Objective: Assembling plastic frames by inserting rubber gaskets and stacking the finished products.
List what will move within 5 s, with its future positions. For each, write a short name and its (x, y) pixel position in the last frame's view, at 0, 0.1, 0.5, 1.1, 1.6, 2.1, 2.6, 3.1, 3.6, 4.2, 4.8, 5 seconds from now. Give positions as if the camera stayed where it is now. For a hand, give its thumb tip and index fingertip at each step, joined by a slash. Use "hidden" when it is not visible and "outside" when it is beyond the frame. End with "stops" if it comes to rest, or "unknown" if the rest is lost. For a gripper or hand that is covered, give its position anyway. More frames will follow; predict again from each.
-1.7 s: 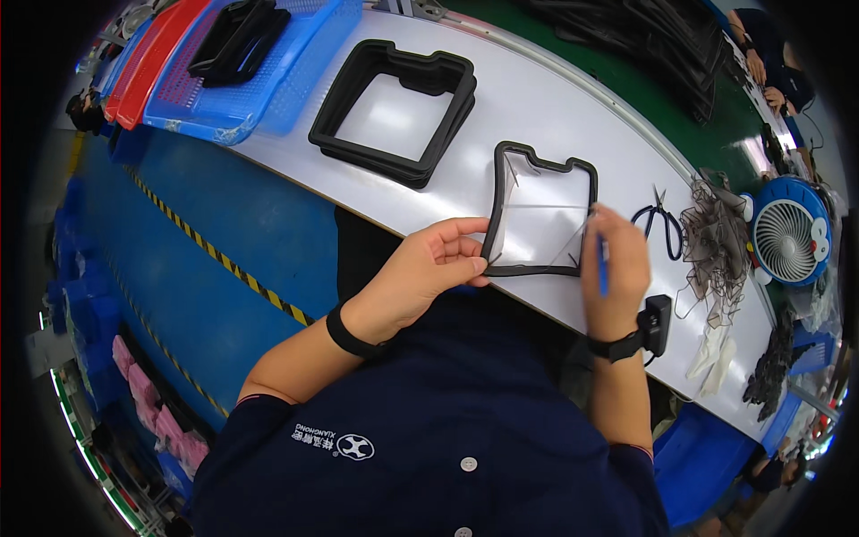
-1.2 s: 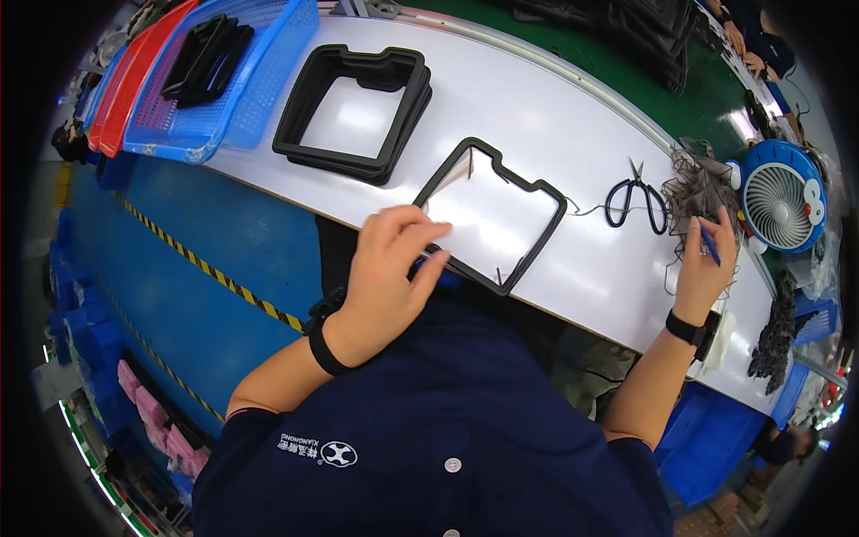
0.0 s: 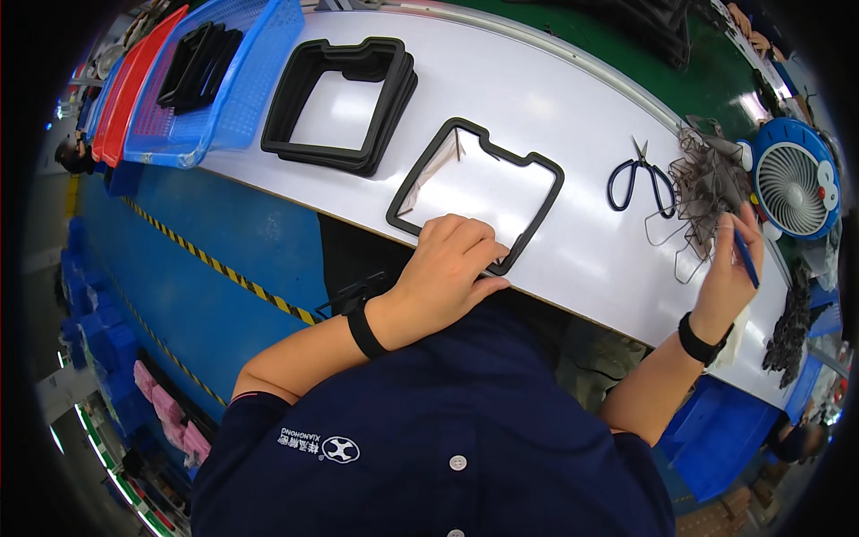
blue craft knife: (744, 255) (703, 241) (597, 229) (667, 42) (570, 90) (505, 131) (504, 239) (489, 271) (561, 209) (419, 93) (454, 91) (510, 94)
black frame with thin film remnants: (476, 197) (473, 196) (480, 196) (545, 77) outside hidden hidden hidden hidden hidden hidden hidden
small bunch of black frames: (337, 101) (337, 101) (337, 101) (337, 101) (337, 101) (337, 101) (346, 102) (341, 108) (338, 108) (347, 103) (359, 87) (408, 82)
left hand: (499, 285)/(504, 257) (497, 283)/(501, 257) (509, 282)/(512, 261) (461, 263)/(467, 231) (287, 225)/(285, 203) (283, 134)/(271, 117) (289, 129)/(291, 118) (288, 115)/(285, 128) (252, 120)/(255, 112) (290, 117)/(285, 109) (290, 102)/(283, 89) (334, 92)/(329, 76)
right hand: (726, 219)/(728, 216) (681, 212)/(682, 207) (574, 206)/(583, 199) (601, 47)/(635, 13) outside (470, 131)/(490, 115) (484, 238)/(496, 222) (471, 269)/(482, 256) (536, 202)/(551, 184) (374, 108)/(419, 74) (419, 104)/(452, 74) (473, 98)/(506, 71)

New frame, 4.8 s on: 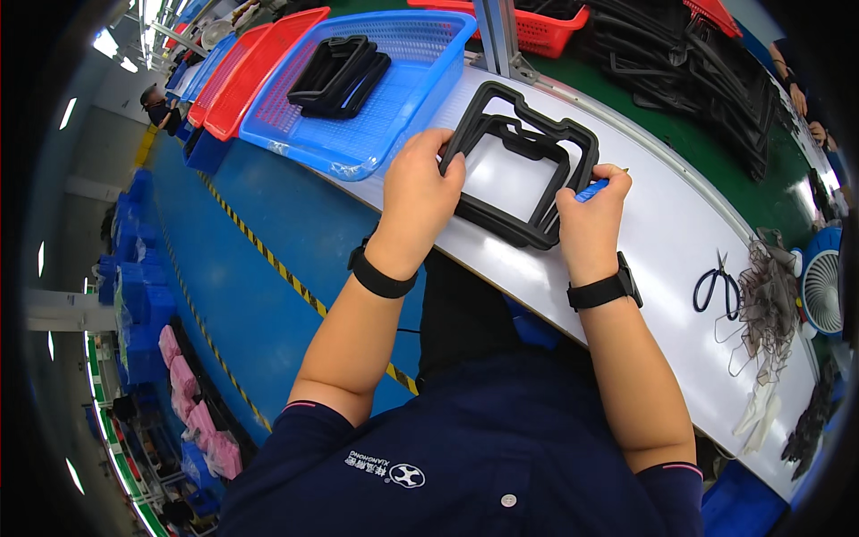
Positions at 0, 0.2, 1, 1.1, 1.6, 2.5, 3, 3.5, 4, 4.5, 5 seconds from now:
blue craft knife: (595, 188) (638, 202) (731, 256) (741, 241) (683, 220) (590, 197) (589, 188) (677, 236) (674, 364) (664, 367) (664, 367)
dark blue scissors: (718, 283) (718, 283) (718, 283) (718, 283) (718, 283) (718, 283) (718, 283) (718, 283) (718, 283) (718, 283) (715, 242)
small bunch of black frames: (518, 161) (564, 172) (662, 249) (672, 240) (738, 161) (512, 174) (511, 170) (495, 172) stops
black notched frame: hidden (553, 185) (541, 177) (543, 183) (635, 278) (633, 272) stops
left hand: (458, 154)/(450, 139) (508, 163)/(502, 145) (484, 173)/(478, 145) (488, 170)/(485, 143) (603, 264)/(602, 216) (460, 161)/(457, 144) (451, 162)/(448, 152) (424, 161)/(432, 149) (425, 152)/(436, 144) (584, 288)/(598, 279) (577, 262)/(582, 227)
right hand: (565, 192)/(594, 171) (610, 200)/(637, 181) (711, 250)/(723, 223) (718, 235)/(729, 201) (813, 192)/(814, 147) (557, 188)/(584, 175) (553, 183)/(580, 169) (660, 266)/(687, 208) (667, 344)/(667, 337) (709, 322)/(713, 305) (714, 270)/(721, 249)

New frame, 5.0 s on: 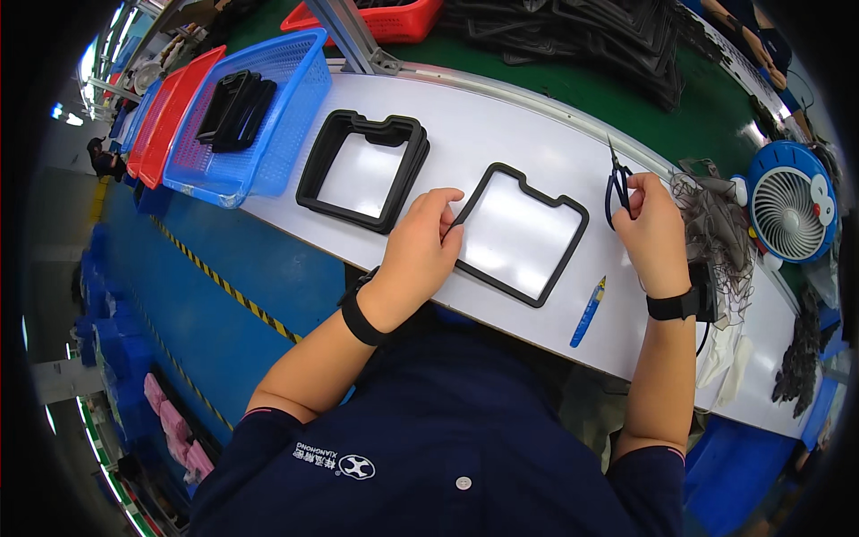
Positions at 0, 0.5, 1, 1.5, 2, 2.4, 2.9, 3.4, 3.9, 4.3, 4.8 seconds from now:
dark blue scissors: (617, 181) (585, 166) (585, 189) (517, 177) (516, 168) (515, 167) (518, 166) (514, 163) (553, 179) (547, 177) (579, 161)
black notched frame: (517, 235) (490, 242) (414, 225) (430, 235) (432, 236) (438, 236) (450, 236) (451, 238) (426, 212) (428, 216) (449, 217)
left hand: (458, 235)/(456, 199) (439, 228)/(459, 195) (414, 159)/(436, 129) (393, 137)/(402, 121) (395, 130)/(407, 124) (398, 130)/(411, 121) (400, 129)/(418, 125) (407, 129)/(424, 132) (403, 135)/(423, 120) (397, 131)/(422, 113) (395, 133)/(415, 102)
right hand: (627, 213)/(631, 189) (556, 178)/(571, 162) (563, 208)/(576, 187) (536, 210)/(543, 168) (537, 197)/(540, 162) (540, 197)/(541, 161) (541, 195)/(541, 160) (535, 193)/(537, 161) (549, 198)/(562, 158) (533, 194)/(548, 166) (566, 175)/(574, 149)

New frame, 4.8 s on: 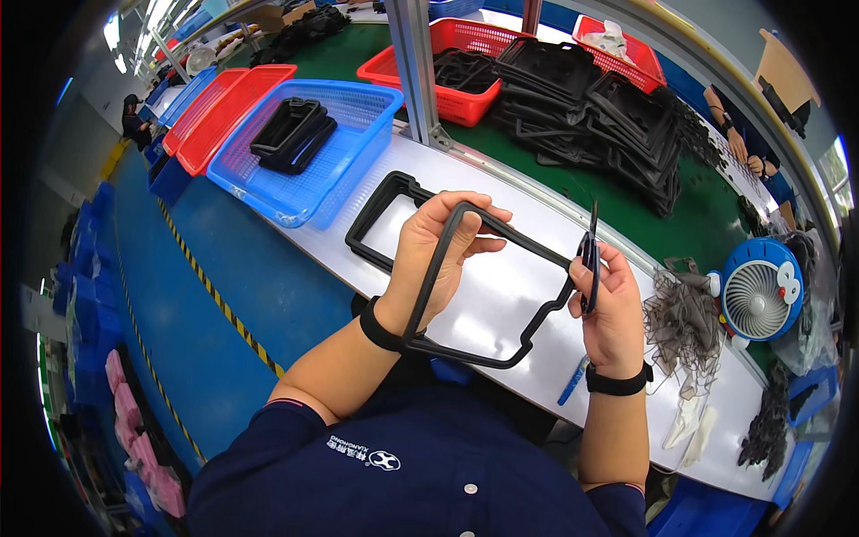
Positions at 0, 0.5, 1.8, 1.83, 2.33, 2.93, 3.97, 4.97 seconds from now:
dark blue scissors: (591, 258) (550, 261) (543, 257) (544, 257) (566, 268) stops
black notched frame: (489, 285) (509, 310) (507, 314) (508, 314) (459, 290) (455, 283) (467, 293) (465, 292)
left hand: (475, 215)/(489, 194) (471, 215)/(479, 212) (480, 225)/(487, 222) (481, 226)/(489, 222) (456, 209)/(473, 205) (500, 234)/(510, 225) (494, 228)/(501, 224) (493, 229)/(501, 223)
right hand: (578, 266)/(585, 247) (551, 282)/(567, 258) (549, 278)/(560, 252) (548, 278)/(560, 251) (555, 279)/(562, 260) (556, 280)/(572, 257) (566, 288)/(578, 267) (566, 288)/(575, 266)

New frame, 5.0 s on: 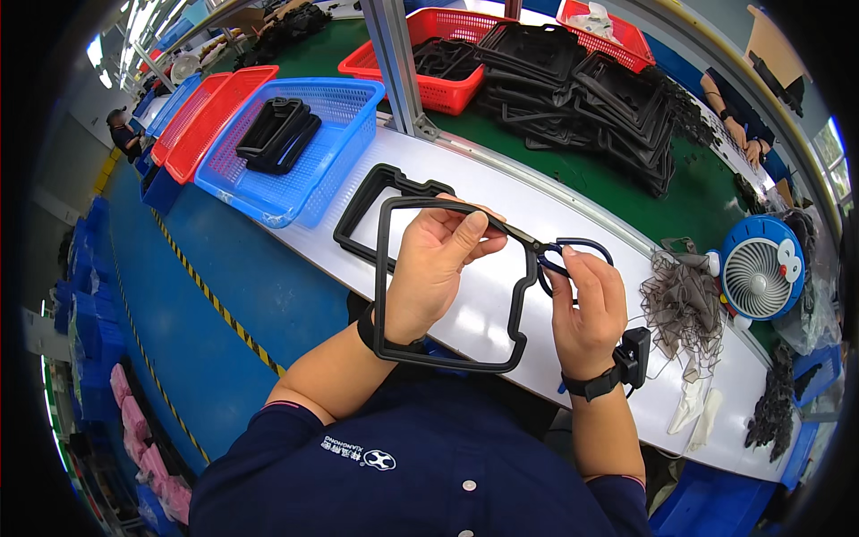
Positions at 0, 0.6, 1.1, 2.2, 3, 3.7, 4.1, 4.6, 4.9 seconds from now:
blue craft knife: (562, 388) (562, 388) (562, 388) (562, 388) (562, 388) (581, 336) (633, 383) (651, 347) (597, 344)
dark blue scissors: (554, 254) (589, 271) (592, 279) stops
black notched frame: (454, 283) (455, 280) (470, 284) (486, 282) (397, 216) (405, 220) stops
black notched frame: hidden hidden hidden hidden hidden hidden (521, 52) (555, 109) (515, 309)
left hand: (479, 216)/(487, 210) (481, 220)/(489, 210) (488, 223)/(491, 206) (439, 282)/(444, 254) (377, 268)/(381, 250) (505, 117)/(514, 106) (483, 50)/(465, 53) (507, 117)/(504, 109) (471, 327)/(477, 306)
right hand: (559, 273)/(567, 250) (594, 283)/(602, 268) (527, 325)/(527, 298) (545, 309)/(564, 275) (589, 352)/(608, 330) (577, 340)/(575, 312) (600, 361)/(599, 335) (622, 323)/(622, 293) (570, 335)/(581, 309)

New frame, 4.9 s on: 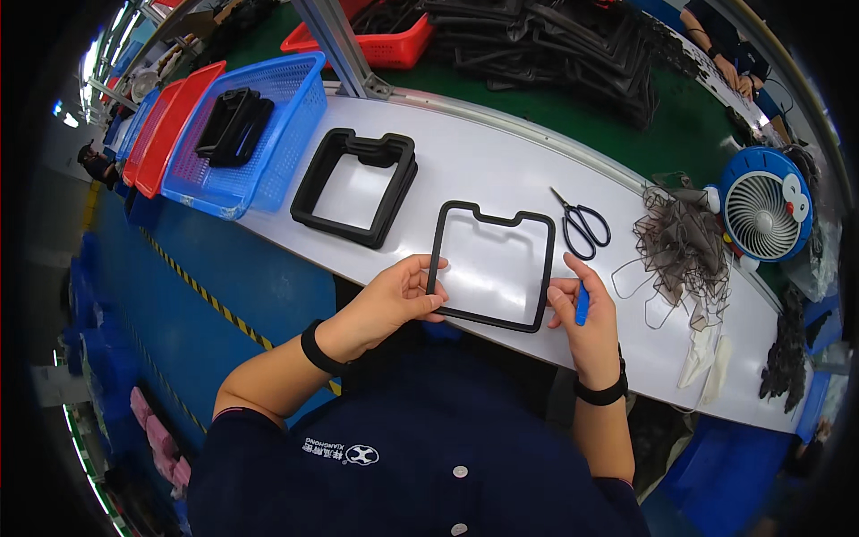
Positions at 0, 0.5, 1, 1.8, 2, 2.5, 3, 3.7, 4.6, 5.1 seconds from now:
blue craft knife: (581, 301) (547, 310) (428, 199) (471, 31) (474, 21) outside (530, 304) (595, 305) (475, 309) (463, 326)
black notched frame: (491, 267) (486, 276) (366, 178) (361, 187) (352, 186) stops
black frame with thin inner film: hidden hidden hidden hidden outside outside (487, 264) (493, 261) (486, 234) (483, 238)
left hand: (444, 293)/(449, 269) (421, 273)/(439, 273) (308, 197)/(306, 171) (329, 243)/(325, 223) (328, 244)/(322, 210) (408, 305)/(426, 286) (435, 293)/(444, 271) (537, 336)/(531, 312) (439, 285)/(452, 282) (440, 289)/(452, 286)
right hand: (555, 290)/(566, 259) (532, 308)/(548, 282) (415, 205)/(440, 175) (478, 37)/(485, 22) (483, 22)/(486, 11) outside (522, 297)/(522, 258) (586, 284)/(598, 278) (459, 303)/(464, 293) (464, 305)/(462, 292)

